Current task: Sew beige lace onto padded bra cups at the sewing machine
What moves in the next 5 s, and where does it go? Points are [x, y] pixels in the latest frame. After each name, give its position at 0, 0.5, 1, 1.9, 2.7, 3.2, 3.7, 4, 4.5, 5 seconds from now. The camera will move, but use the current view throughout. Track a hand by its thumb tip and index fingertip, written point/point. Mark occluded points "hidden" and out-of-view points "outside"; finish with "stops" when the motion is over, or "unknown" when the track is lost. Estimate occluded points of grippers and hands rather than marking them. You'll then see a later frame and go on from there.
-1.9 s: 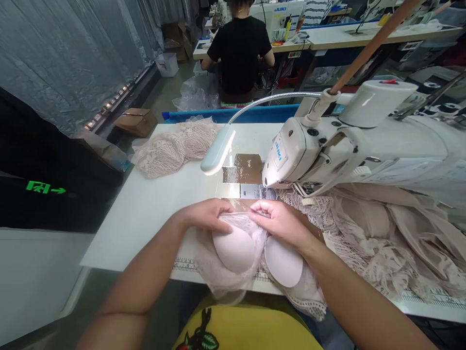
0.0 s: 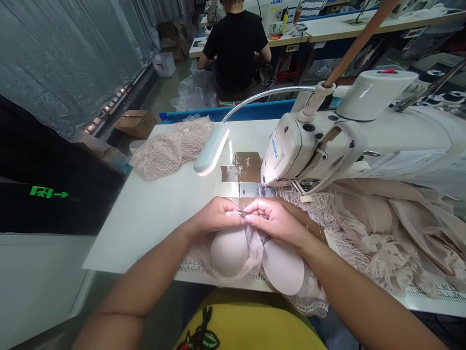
beige lace bra with two joined cups: [258, 256] [257, 254] [247, 264] [155, 152] [161, 154] stops
black thread snips: [249, 214] [296, 225] [301, 226] [221, 182] [439, 227] [379, 342] [271, 264] [298, 232] [249, 236] [217, 240]
padded bra cup with beige lace: hidden hidden hidden hidden hidden outside [290, 327] [213, 268] [201, 260] [206, 267]
padded bra cup with beige lace: hidden hidden hidden hidden [405, 201] [307, 340] [194, 279] [192, 221] [196, 212] [202, 219]
left hand: [247, 220]/[240, 225] [223, 190]/[242, 207] [222, 246]/[229, 221] [174, 171]/[164, 146] [254, 253]/[267, 234] [338, 294]/[327, 301] [270, 330]/[275, 310] [184, 263]/[199, 241] [201, 266]/[217, 236] [199, 280]/[216, 257]
right hand: [245, 217]/[244, 215] [281, 233]/[281, 221] [284, 232]/[288, 235] [218, 187]/[207, 183] [449, 222]/[427, 215] outside [263, 276]/[240, 262] [294, 244]/[281, 229] [247, 241]/[234, 232] [211, 246]/[221, 256]

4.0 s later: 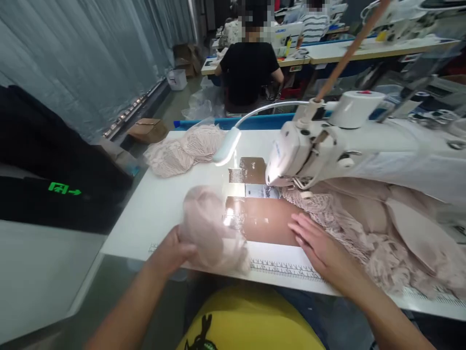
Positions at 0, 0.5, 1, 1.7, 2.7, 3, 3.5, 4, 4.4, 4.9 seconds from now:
black thread snips: [300, 230] [253, 227] [223, 229] [331, 242] stops
padded bra cup with beige lace: [222, 251] [211, 245] [215, 252] [229, 211] [253, 270] [266, 302] [268, 286] [262, 270] [258, 274] [255, 273]
padded bra cup with beige lace: [204, 212] [207, 204] [213, 211] [165, 206] stops
left hand: [199, 243]/[210, 228] [211, 249]/[226, 226] [209, 262]/[225, 243] [213, 217]/[221, 213] [215, 259]/[220, 224] [237, 280]/[248, 277] [255, 295]/[261, 236] [245, 275]/[249, 272] [250, 255]/[243, 261] [248, 262]/[245, 263]
right hand: [296, 238]/[284, 226] [254, 226]/[241, 223] [223, 229]/[230, 242] [281, 245]/[275, 236] unknown

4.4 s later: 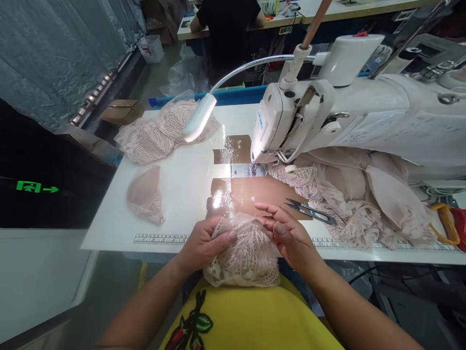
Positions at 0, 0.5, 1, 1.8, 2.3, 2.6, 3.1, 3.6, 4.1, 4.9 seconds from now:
padded bra cup with beige lace: [242, 252] [239, 251] [238, 246] [250, 228] [236, 251] [236, 250] [242, 249] [238, 245] [218, 186] [229, 189]
left hand: [234, 235]/[228, 241] [233, 241]/[229, 243] [220, 225]/[222, 232] [214, 252]/[210, 260] [234, 254]/[232, 244] [230, 246]/[229, 235] [236, 234]/[234, 239] [237, 218]/[233, 222] [239, 181]/[237, 188] [249, 183]/[255, 178]
right hand: [274, 223]/[256, 208] [251, 251]/[252, 238] [254, 239]/[263, 241] [269, 215]/[276, 222] [238, 240]/[243, 247] [235, 235]/[242, 244] [239, 231]/[240, 230] [249, 217]/[250, 223] [274, 190]/[268, 192] [267, 188]/[253, 183]

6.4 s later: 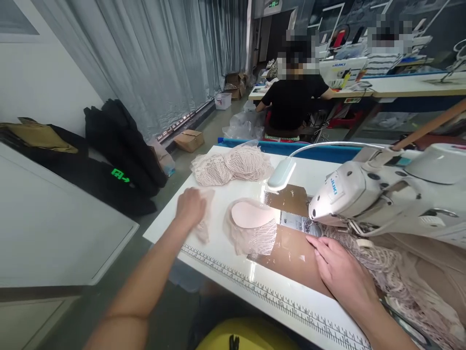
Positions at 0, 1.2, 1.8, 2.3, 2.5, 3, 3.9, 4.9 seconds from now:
padded bra cup with beige lace: [252, 226] [216, 213] [212, 209] stops
padded bra cup with beige lace: [202, 212] outside [305, 274] [310, 301] [304, 287] [285, 270] [286, 275] [293, 279]
left hand: [207, 198]/[206, 195] [240, 247]/[242, 221] [274, 264]/[279, 268] [300, 292]/[303, 269] [289, 296]/[295, 292] [285, 240]/[285, 236] [279, 261]/[281, 267] [269, 274]/[274, 272]
right hand: [319, 248]/[307, 239] [372, 343]/[348, 334] [354, 302]/[358, 312] [334, 308]/[311, 286] [347, 289]/[330, 281] [301, 326]/[290, 305] [323, 273]/[313, 260] [332, 275]/[331, 287]

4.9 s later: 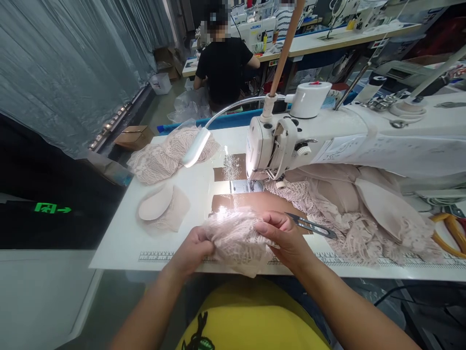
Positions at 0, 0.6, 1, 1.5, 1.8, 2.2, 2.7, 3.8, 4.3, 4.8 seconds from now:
padded bra cup with beige lace: [237, 239] [237, 237] [233, 265] [232, 260] [233, 262] [240, 259] [241, 244] [229, 199] [230, 191] [228, 190]
left hand: [218, 245]/[222, 241] [233, 265]/[236, 249] [222, 273]/[222, 227] [233, 256]/[232, 246] [234, 240]/[232, 245] [238, 243]/[242, 243] [223, 212]/[219, 221] [251, 200]/[254, 200] [248, 196]/[253, 191] [242, 192]/[247, 183]
right hand: [255, 224]/[260, 233] [262, 213]/[270, 226] [236, 252]/[239, 252] [239, 238]/[245, 249] [238, 236]/[246, 246] [241, 236]/[244, 240] [260, 219]/[257, 218] [264, 204]/[253, 202] [265, 202]/[253, 197] [267, 204]/[252, 195]

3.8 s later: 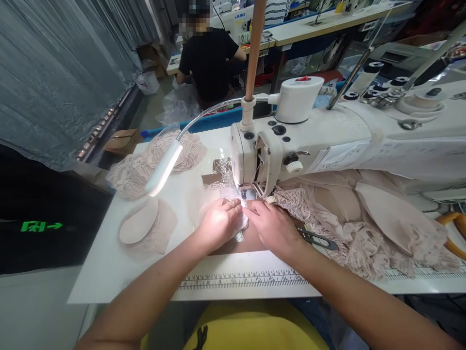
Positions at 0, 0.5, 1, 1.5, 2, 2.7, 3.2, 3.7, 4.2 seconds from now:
padded bra cup with beige lace: [218, 212] [220, 202] [217, 201] [232, 252] [237, 249] [228, 230] [220, 222] stops
left hand: [241, 213]/[246, 211] [238, 207]/[245, 200] [233, 203]/[237, 191] [230, 243]/[241, 233] [243, 227]/[246, 211] [231, 215]/[242, 198] [235, 222]/[234, 225] [232, 230]/[240, 229] [232, 234]/[246, 232]
right hand: [257, 215]/[245, 212] [258, 213]/[245, 206] [260, 214]/[244, 205] [258, 215]/[246, 213] [258, 215]/[246, 210] [255, 212]/[246, 208] [264, 213]/[250, 209] [266, 242]/[248, 235] [267, 243]/[248, 237]

